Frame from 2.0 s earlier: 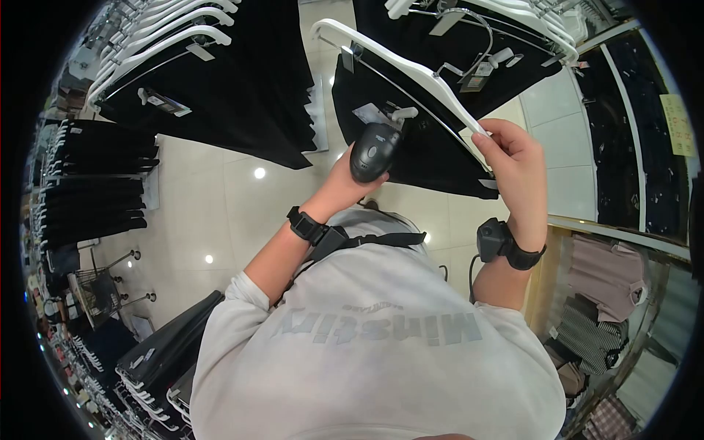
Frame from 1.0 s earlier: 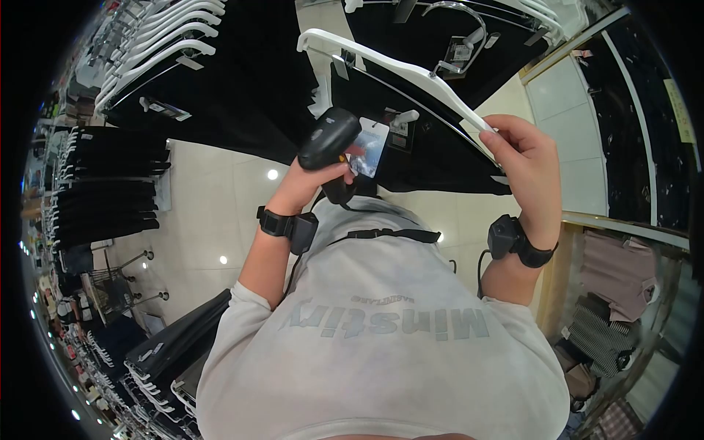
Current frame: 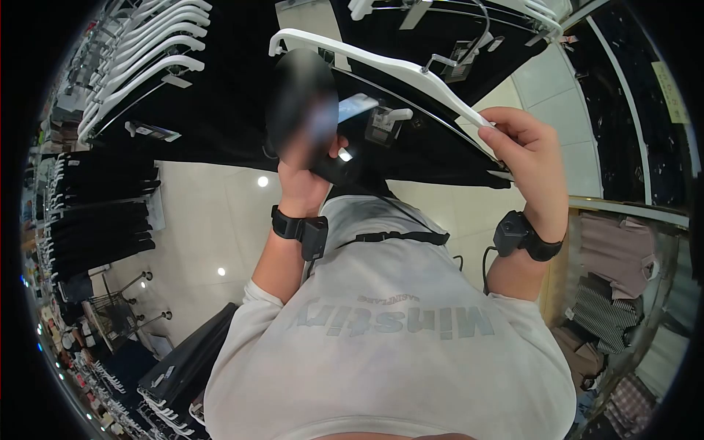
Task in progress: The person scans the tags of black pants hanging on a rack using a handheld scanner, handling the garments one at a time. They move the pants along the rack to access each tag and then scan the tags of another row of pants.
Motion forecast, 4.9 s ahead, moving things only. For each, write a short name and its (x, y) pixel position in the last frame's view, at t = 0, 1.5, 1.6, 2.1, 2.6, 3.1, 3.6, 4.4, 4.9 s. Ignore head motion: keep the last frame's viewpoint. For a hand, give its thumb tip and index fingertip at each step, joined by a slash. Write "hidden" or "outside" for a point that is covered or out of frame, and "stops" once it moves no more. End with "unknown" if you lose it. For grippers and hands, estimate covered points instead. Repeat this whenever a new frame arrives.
black handheld barcode scanner: (301, 108) (263, 115) (268, 117) (256, 106) (301, 132) (285, 127) (277, 117) (298, 183) (294, 182)
black pants on white hanger: (418, 141) (322, 149) (328, 153) (334, 159) (332, 163) (329, 167) (322, 164) stops
left hand: (303, 135)/(321, 103) (287, 144)/(287, 115) (293, 147)/(291, 119) (273, 129)/(288, 97) (319, 153)/(312, 132) (307, 138)/(296, 127) (296, 142)/(302, 123) (301, 215)/(303, 174) (298, 214)/(300, 175)
right hand: (483, 131)/(479, 121) (390, 140)/(399, 123) (394, 145)/(403, 130) (396, 159)/(405, 142) (391, 166)/(400, 148) (388, 174)/(401, 156) (392, 175)/(404, 153) (394, 149)/(406, 131) (394, 145)/(406, 128)

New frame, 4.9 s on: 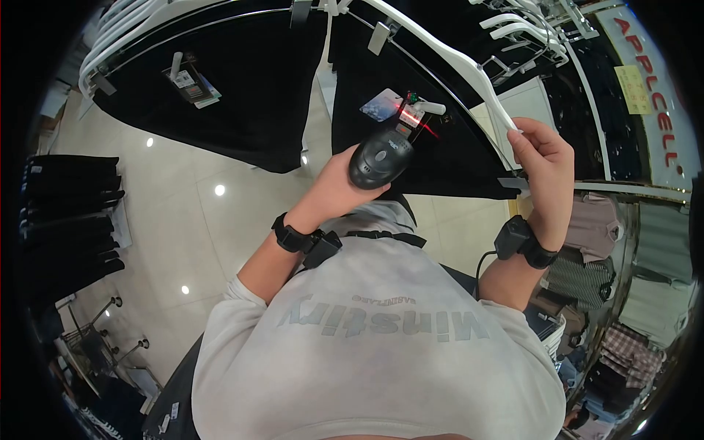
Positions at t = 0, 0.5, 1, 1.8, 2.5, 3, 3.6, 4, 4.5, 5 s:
black handheld barcode scanner: (381, 158) (384, 161) (381, 156) (372, 157) (367, 146) (368, 144) (339, 139) (310, 134) (307, 113) (305, 92)
black pants on white hanger: (427, 136) (427, 136) (427, 138) (420, 139) (419, 132) (424, 127) (406, 72) (399, 44) (393, 9) outside
left hand: (388, 190)/(385, 152) (391, 192)/(390, 157) (388, 186)/(386, 153) (381, 188)/(378, 156) (379, 178)/(373, 148) (378, 175)/(371, 147) (351, 167)/(343, 147) (324, 158)/(315, 138) (319, 137)/(313, 112) (314, 112)/(308, 94)
right hand: (508, 131)/(508, 121) (507, 133)/(506, 121) (504, 133)/(504, 123) (500, 134)/(500, 124) (498, 126)/(497, 115) (495, 119)/(493, 109) (464, 38)/(467, 37) outside outside outside

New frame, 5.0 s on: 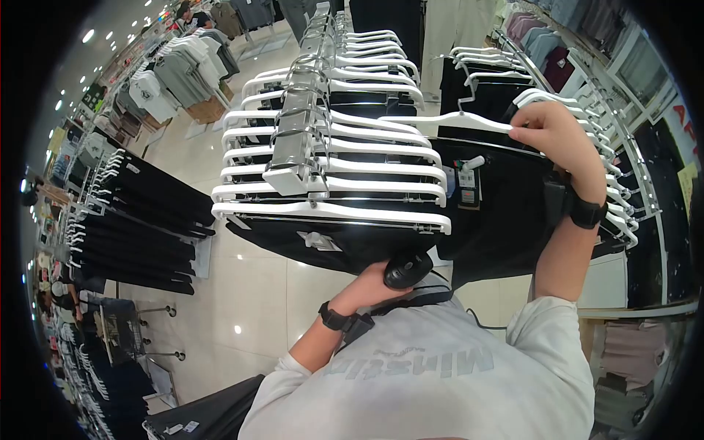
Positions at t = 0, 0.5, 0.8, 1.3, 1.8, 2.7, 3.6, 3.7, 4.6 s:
black pants on white hanger: (493, 198) (452, 151) (389, 105) (372, 98) (366, 112) (366, 112) (366, 112) (366, 112) hidden
black pants on white hanger: hidden hidden hidden (367, 78) (359, 86) (360, 79) (358, 97) (359, 95) (482, 196)
left hand: (412, 291)/(410, 270) (412, 288)/(413, 261) (412, 287)/(411, 260) (413, 284)/(411, 260) (411, 281)/(409, 252) (415, 279)/(413, 252) (412, 286)/(408, 260) (412, 288)/(408, 263) (425, 308)/(422, 278)
right hand: (515, 134)/(516, 129) (433, 84)/(435, 83) (379, 83)/(382, 81) (396, 73)/(390, 73) (371, 88)/(367, 87) (376, 76)/(373, 76) (370, 99)/(371, 103) (373, 95)/(377, 100) (544, 158)/(543, 168)

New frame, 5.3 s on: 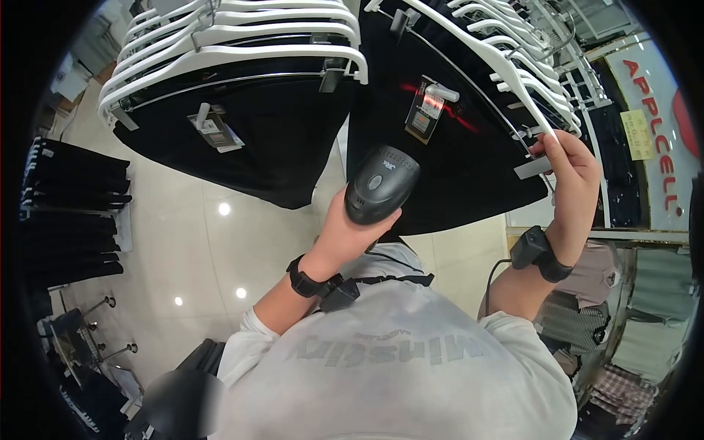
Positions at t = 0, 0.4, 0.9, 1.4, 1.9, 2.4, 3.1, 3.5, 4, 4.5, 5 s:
black handheld barcode scanner: (381, 185) (408, 188) (406, 176) (371, 143) (355, 128) (359, 122) (365, 127) (363, 120) (360, 88) (368, 73) (373, 38)
black pants on white hanger: (445, 143) (460, 130) (455, 93) (389, 36) outside outside outside outside hidden hidden hidden
black pants on white hanger: hidden hidden hidden hidden hidden outside outside outside (400, 25) (406, 46) (414, 48)
left hand: (398, 217)/(391, 193) (428, 216)/(417, 189) (429, 201)/(416, 180) (381, 172)/(380, 143) (358, 153)/(362, 127) (368, 144)/(364, 123) (381, 148)/(367, 128) (377, 143)/(365, 121) (380, 103)/(367, 97) (386, 87)/(372, 79) (386, 55)/(356, 30)
right hand: (547, 135)/(539, 134) (537, 120)/(531, 129) (481, 42)/(490, 55) outside outside outside outside outside (442, 4)/(439, 11) (441, 10)/(439, 16) (441, 12)/(440, 20)

